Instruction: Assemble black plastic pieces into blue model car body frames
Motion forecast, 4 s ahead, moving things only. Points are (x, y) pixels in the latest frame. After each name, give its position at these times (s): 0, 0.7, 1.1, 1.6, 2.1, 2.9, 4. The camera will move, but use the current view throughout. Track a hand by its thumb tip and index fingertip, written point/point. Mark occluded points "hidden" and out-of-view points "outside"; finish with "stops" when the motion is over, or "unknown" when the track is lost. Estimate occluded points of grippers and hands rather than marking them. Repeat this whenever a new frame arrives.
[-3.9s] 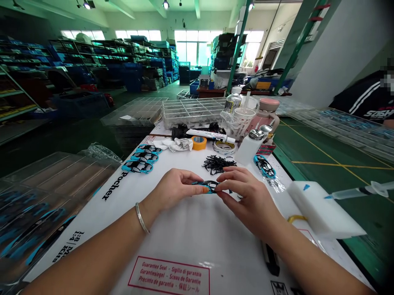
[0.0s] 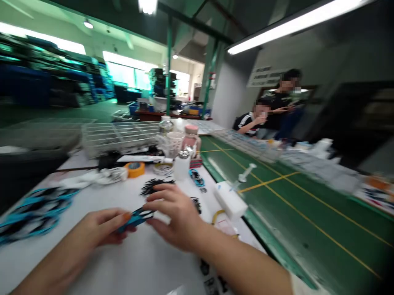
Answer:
blue model car body frame: (135, 219) (140, 217) (146, 213) (143, 210) (142, 211) (142, 216) (141, 214)
left hand: (133, 210)/(136, 220) (136, 214)/(137, 222) (135, 218)/(139, 213) (137, 218)/(136, 208) (138, 223)/(133, 205) (136, 217)/(139, 213) (126, 225)/(134, 206)
right hand: (145, 221)/(143, 211) (150, 215)/(141, 219) (151, 210)/(148, 198) (149, 210)/(149, 197) (148, 213)/(148, 199) (152, 215)/(141, 218) (158, 198)/(157, 191)

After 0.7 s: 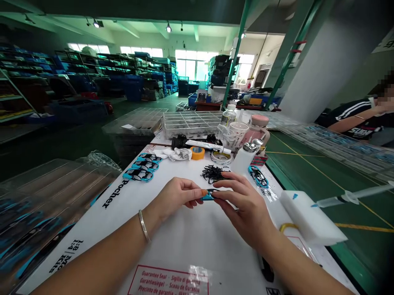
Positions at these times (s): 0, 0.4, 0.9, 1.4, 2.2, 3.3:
left hand: (209, 190)/(206, 197) (209, 193)/(207, 190) (210, 194)/(206, 185) (212, 198)/(205, 182) (210, 193)/(209, 190) (202, 196)/(213, 183)
right hand: (220, 196)/(213, 196) (222, 192)/(220, 180) (218, 190)/(216, 180) (218, 193)/(217, 181) (224, 196)/(216, 195) (230, 183)/(226, 176)

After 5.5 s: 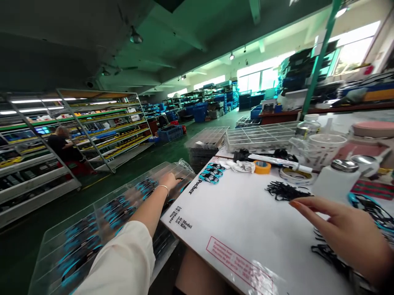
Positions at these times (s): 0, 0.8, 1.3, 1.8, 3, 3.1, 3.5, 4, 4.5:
blue model car body frame: (208, 178) (214, 178) (282, 192) (293, 216) (304, 237) stops
left hand: (181, 179)/(178, 177) (215, 180)/(214, 175) (275, 190)/(288, 196) (293, 228)/(298, 223) (302, 245)/(309, 240) (301, 245)/(307, 240) (301, 244)/(304, 242) stops

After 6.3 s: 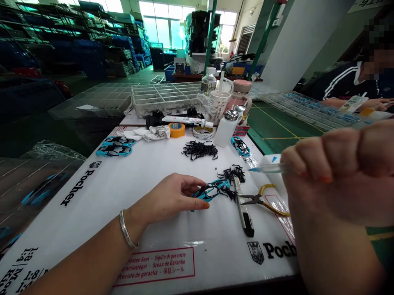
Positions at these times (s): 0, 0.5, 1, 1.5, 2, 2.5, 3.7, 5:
blue model car body frame: (211, 192) (228, 199) (228, 199) (228, 201) (228, 200) (227, 199) (226, 198) (177, 145)
clear glue syringe with blue tip: hidden (322, 165) (317, 168) (312, 169) (314, 170) (316, 170) (318, 169) (333, 153)
left hand: (211, 206)/(209, 186) (207, 203)/(213, 205) (208, 201)/(213, 210) (207, 203)/(214, 210) (207, 202)/(212, 210) (208, 200)/(212, 208) (205, 200)/(211, 208) (173, 150)/(172, 148)

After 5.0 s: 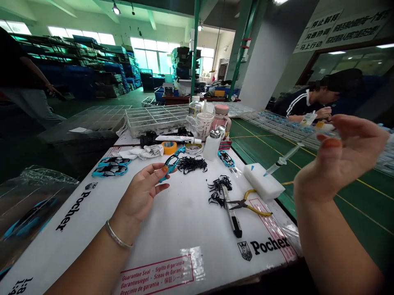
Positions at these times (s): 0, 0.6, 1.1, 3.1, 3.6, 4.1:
blue model car body frame: (172, 162) (179, 164) (180, 165) hidden hidden (190, 179)
small black plastic piece: hidden hidden (207, 169) hidden hidden (194, 172)
left hand: (169, 167)/(167, 165) (174, 172)/(170, 168) (176, 173)/(170, 169) unknown

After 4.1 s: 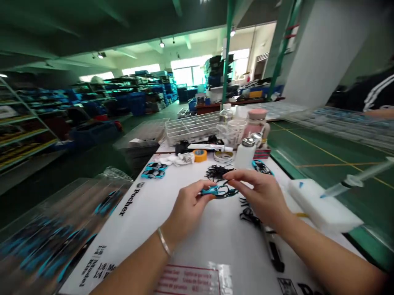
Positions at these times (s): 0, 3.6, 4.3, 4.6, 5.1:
blue model car body frame: (219, 190) (213, 191) (214, 193) (214, 194) (209, 189)
small black plastic piece: (224, 184) hidden (218, 190) (218, 192) (211, 190)
left hand: (213, 194)/(218, 186) (217, 194)/(215, 191) (214, 196)/(212, 194) (214, 197)/(212, 195) (208, 188)/(205, 189)
right hand: (231, 179)/(226, 178) (225, 191)/(224, 193) (227, 193)/(222, 194) (227, 194)/(223, 196) (224, 191)/(221, 183)

